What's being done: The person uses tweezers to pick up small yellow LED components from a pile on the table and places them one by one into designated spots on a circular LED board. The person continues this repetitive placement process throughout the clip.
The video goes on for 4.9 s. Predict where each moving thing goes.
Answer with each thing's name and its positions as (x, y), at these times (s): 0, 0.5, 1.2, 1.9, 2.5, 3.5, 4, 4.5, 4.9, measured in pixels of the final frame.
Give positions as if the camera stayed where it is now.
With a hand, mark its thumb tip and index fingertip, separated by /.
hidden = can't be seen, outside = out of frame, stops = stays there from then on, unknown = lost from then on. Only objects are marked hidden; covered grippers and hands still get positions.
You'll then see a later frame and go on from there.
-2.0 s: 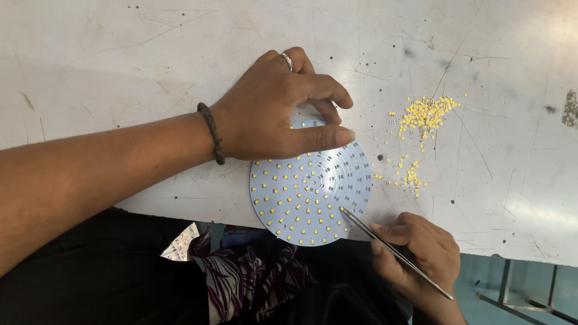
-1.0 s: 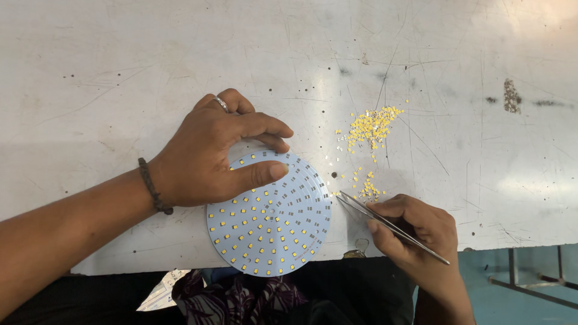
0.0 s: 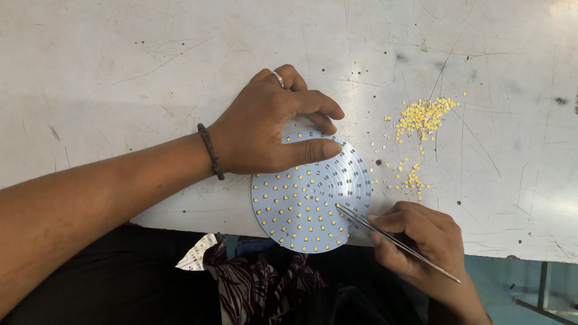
metal tweezers: (398, 243) (435, 223) (409, 228) (381, 221) (456, 178) (382, 209) (391, 210) (421, 188) (422, 198)
left hand: (337, 158)/(338, 120) (332, 157)/(336, 118) (337, 156)/(340, 117) (339, 160)/(337, 121) (350, 154)/(350, 116) (345, 150)/(341, 112) (343, 138)/(340, 102) (349, 117)/(360, 79) (233, 277)/(223, 266)
right hand: (370, 237)/(380, 226) (409, 212)/(414, 208) (382, 224)/(389, 213) (357, 220)/(363, 208) (483, 180)/(470, 186) (359, 209)/(360, 193) (365, 205)/(373, 190) (403, 174)/(411, 164) (409, 187)/(416, 177)

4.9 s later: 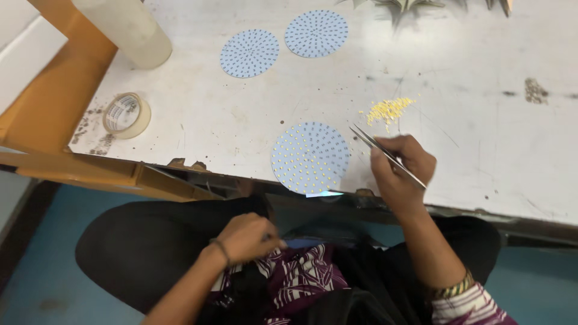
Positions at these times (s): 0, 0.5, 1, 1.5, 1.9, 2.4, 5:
metal tweezers: (388, 156) (388, 129) (393, 145) (397, 147) (397, 153) (445, 175) (409, 162)
left hand: (279, 244)/(275, 240) (274, 189)/(252, 164) (336, 202)/(328, 187) (342, 198)/(344, 189) (337, 190)/(341, 178) (305, 225)/(296, 224) (287, 71)/(296, 88)
right hand: (377, 148)/(380, 142) (378, 121)/(382, 121) (382, 134)/(385, 134) (386, 134)/(390, 141) (385, 140)/(389, 146) (432, 160)/(437, 158) (397, 158)/(396, 150)

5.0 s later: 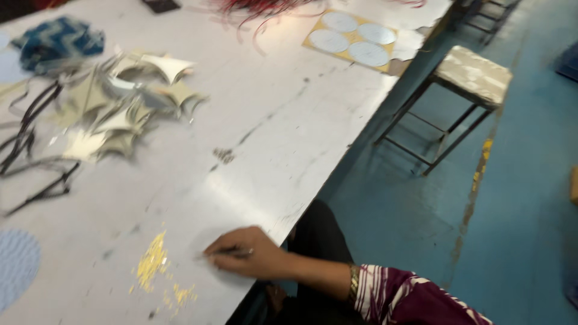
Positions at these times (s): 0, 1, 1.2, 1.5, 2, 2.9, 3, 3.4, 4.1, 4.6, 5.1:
metal tweezers: (228, 253) (277, 307) (279, 309) (260, 284) (261, 281) outside outside outside outside (282, 291) (273, 292)
left hand: outside/(44, 281) outside/(60, 299) outside/(78, 300) outside/(95, 302) outside/(83, 303) outside outside outside/(87, 324) outside/(73, 324) outside/(119, 307) outside/(121, 308)
right hand: (216, 263)/(209, 256) (265, 312)/(264, 300) (267, 309)/(266, 300) (250, 289)/(251, 279) (249, 283)/(249, 275) outside outside outside outside (269, 289)/(271, 284) (260, 294)/(264, 285)

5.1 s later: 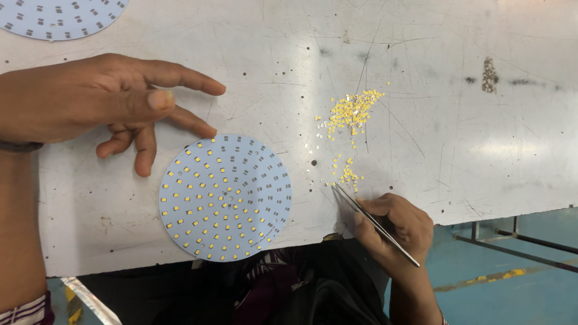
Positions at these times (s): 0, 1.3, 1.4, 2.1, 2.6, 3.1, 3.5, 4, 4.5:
metal tweezers: (377, 225) (360, 228) (365, 227) (357, 228) (357, 230) (325, 264) (317, 270) (369, 222) (361, 222)
left hand: (178, 97)/(211, 89) (166, 106)/(208, 92) (167, 106)/(208, 91) (170, 104)/(212, 92) (167, 108)/(207, 95) (164, 107)/(203, 94) (165, 105)/(202, 93) (170, 108)/(203, 95) (161, 108)/(202, 95)
right hand: (358, 212)/(368, 209) (338, 217)/(345, 213) (346, 211)/(351, 207) (338, 217)/(348, 211) (337, 216)/(348, 213) (307, 250)/(316, 247) (295, 254)/(308, 254) (345, 210)/(353, 206) (341, 207)/(351, 205)

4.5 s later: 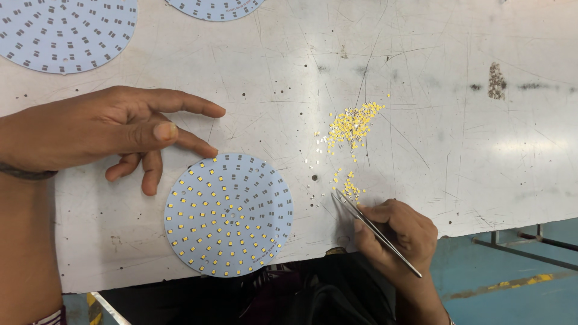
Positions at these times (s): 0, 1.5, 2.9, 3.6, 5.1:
metal tweezers: (378, 233) (409, 235) (346, 259) (404, 225) (377, 214)
left hand: (178, 127)/(217, 110) (175, 118)/(199, 101) (177, 127)/(220, 108) (181, 128)/(208, 109) (187, 129)/(219, 108)
right hand: (358, 217)/(368, 215) (387, 221)/(398, 219) (331, 247)/(339, 240) (381, 213)/(391, 209) (355, 208)/(364, 197)

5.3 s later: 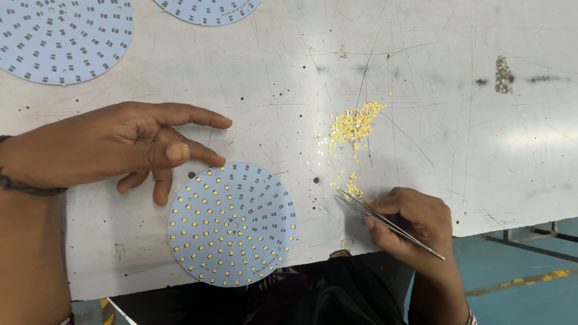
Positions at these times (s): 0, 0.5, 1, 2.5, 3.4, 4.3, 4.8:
metal tweezers: (390, 225) (388, 222) (396, 223) (397, 225) (365, 266) (409, 215) (402, 212)
left hand: (193, 152)/(225, 122) (193, 153)/(225, 121) (192, 153)/(231, 119) (215, 150)/(234, 118) (190, 164)/(228, 121) (216, 156)/(236, 122) (223, 159)/(235, 124)
right hand: (365, 218)/(374, 208) (364, 214)/(374, 205) (371, 213)/(378, 208) (377, 213)/(385, 208) (338, 249)/(348, 244) (389, 201)/(394, 197) (378, 200)/(388, 191)

